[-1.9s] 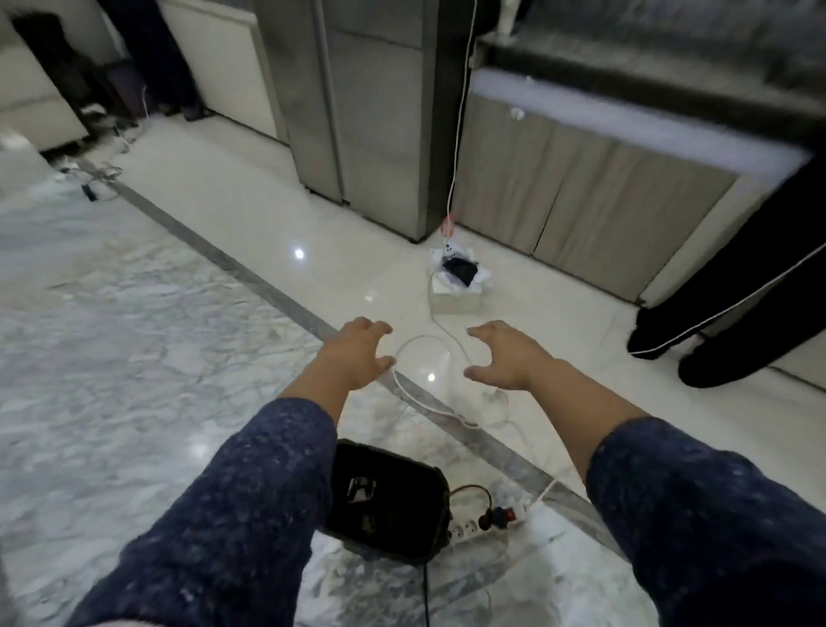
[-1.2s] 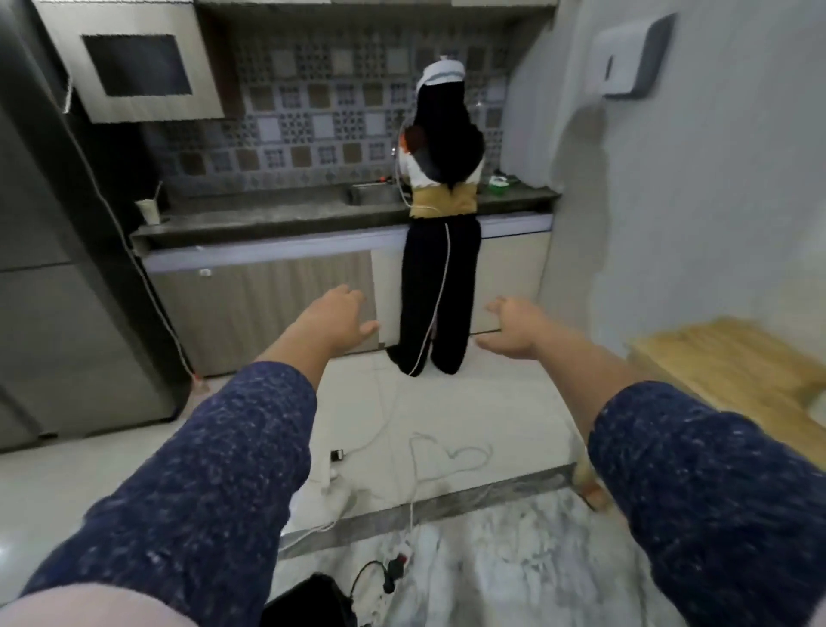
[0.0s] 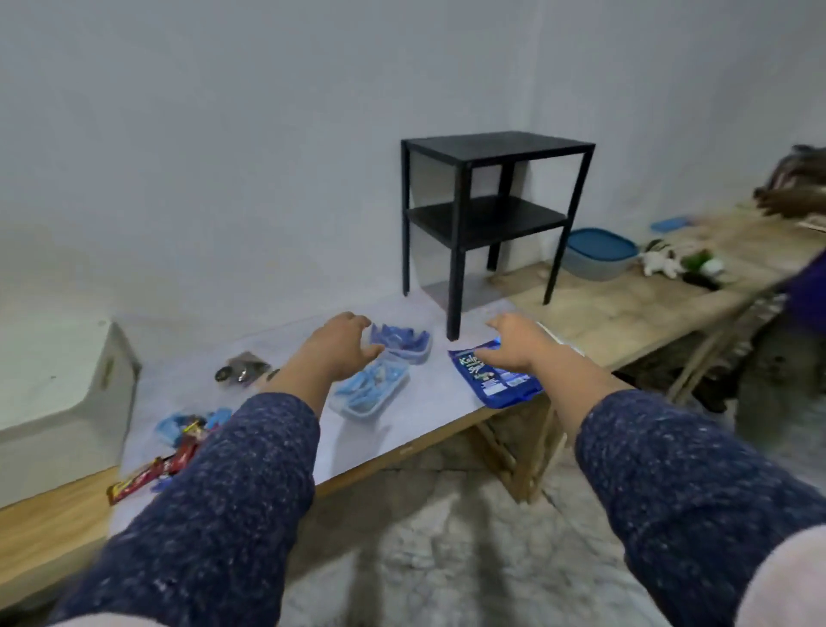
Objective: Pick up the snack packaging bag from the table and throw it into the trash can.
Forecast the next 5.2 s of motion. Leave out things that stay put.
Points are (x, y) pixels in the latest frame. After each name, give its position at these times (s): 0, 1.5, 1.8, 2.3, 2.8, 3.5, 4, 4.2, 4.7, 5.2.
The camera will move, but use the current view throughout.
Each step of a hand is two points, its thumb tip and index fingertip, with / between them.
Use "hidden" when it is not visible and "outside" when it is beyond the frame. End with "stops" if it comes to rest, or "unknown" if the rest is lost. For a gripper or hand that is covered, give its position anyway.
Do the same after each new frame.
blue Kalpa snack pouch: (494, 376) (494, 354) (491, 344) (414, 330) outside hidden hidden hidden hidden hidden
red and white Astor box: (558, 341) (558, 341) (536, 333) (484, 322) (170, 420) hidden hidden hidden hidden hidden
left hand: (381, 342)/(366, 319) (499, 386)/(526, 364) (491, 354)/(487, 339) (404, 335)/(386, 296) outside unknown
right hand: (475, 354)/(488, 326) (558, 385)/(544, 367) (549, 339)/(535, 329) (469, 288)/(447, 286) (136, 385)/(89, 375) unknown

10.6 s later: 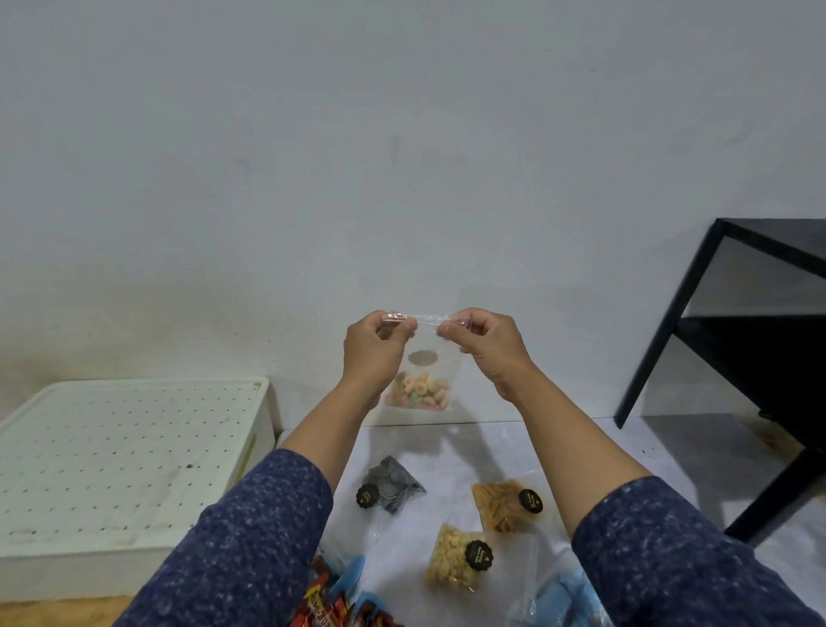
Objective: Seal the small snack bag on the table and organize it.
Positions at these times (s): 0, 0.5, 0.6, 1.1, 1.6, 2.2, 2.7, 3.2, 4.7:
small clear bag of pastel snacks: (421, 366) (426, 372) (427, 374) (428, 372) (423, 380) (413, 386) (398, 385) (377, 393) (444, 401)
left hand: (410, 319)/(411, 321) (427, 322)/(417, 325) (431, 324)/(419, 328) (424, 323)/(420, 303) (409, 329)/(418, 331) (397, 331)/(405, 322) (369, 338)/(386, 331) (359, 332)/(363, 336) (431, 406)/(428, 388)
right hand: (438, 328)/(443, 330) (435, 329)/(439, 331) (435, 329)/(441, 332) (439, 325)/(440, 327) (433, 337)/(432, 329) (423, 342)/(422, 330) (405, 341)/(406, 329) (385, 348)/(387, 339) (464, 397)/(452, 388)

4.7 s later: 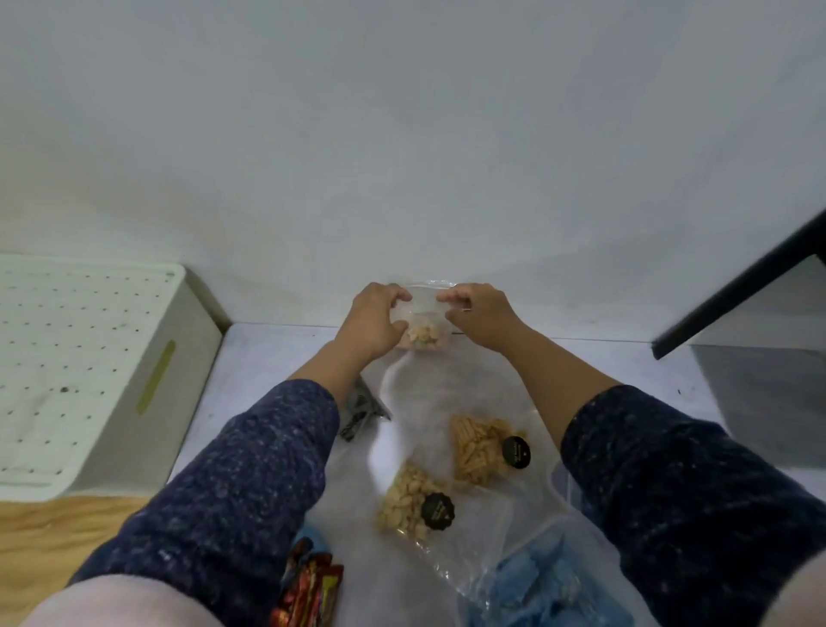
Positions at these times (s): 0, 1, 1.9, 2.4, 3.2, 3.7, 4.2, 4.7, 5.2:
small clear bag of yellow snacks: (426, 511) (439, 520) (429, 434) (382, 352) (372, 351) (351, 367) (347, 360) (336, 365) (352, 363)
left hand: (405, 323)/(406, 296) (443, 545)/(437, 477) (410, 397)/(418, 401) (345, 280)/(350, 290) (347, 272)/(348, 278) (357, 287)/(358, 290) (357, 276)/(358, 279) (340, 262)/(342, 262) (349, 253)/(362, 257)
right hand: (452, 314)/(439, 299) (518, 562)/(500, 496) (450, 404)/(456, 403) (448, 300)/(445, 305) (424, 275)/(422, 282) (390, 291)/(386, 303) (375, 276)/(371, 286) (379, 270)/(365, 266) (384, 322)/(373, 269)

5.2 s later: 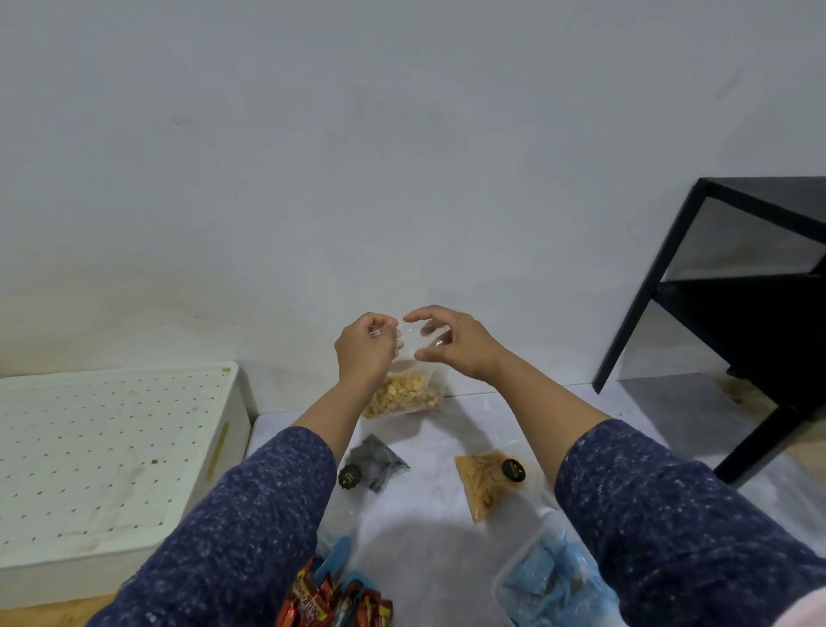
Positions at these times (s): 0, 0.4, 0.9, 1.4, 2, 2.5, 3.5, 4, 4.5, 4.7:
small clear bag of yellow snacks: (403, 380) (497, 383) (498, 380) (505, 377) (484, 400) stops
small clear bag of orange snacks: (492, 480) (492, 480) (492, 480) (492, 480) (493, 491) (462, 444) (407, 382) (430, 380) (445, 392) (434, 399)
left hand: (387, 320)/(394, 323) (469, 370)/(474, 369) (473, 377)/(481, 370) (483, 374)/(484, 362) (531, 450)/(542, 448) (450, 391)/(461, 391) (369, 319)/(374, 321) (388, 318)/(396, 316) (417, 320)/(421, 320) (410, 319)/(412, 321)
right hand: (416, 356)/(405, 326) (491, 376)/(489, 364) (505, 380)/(491, 375) (522, 381)/(512, 362) (551, 500)/(550, 479) (504, 419)/(507, 427) (447, 323)/(444, 323) (459, 311)/(453, 314) (463, 308)/(464, 313) (453, 325)/(453, 321)

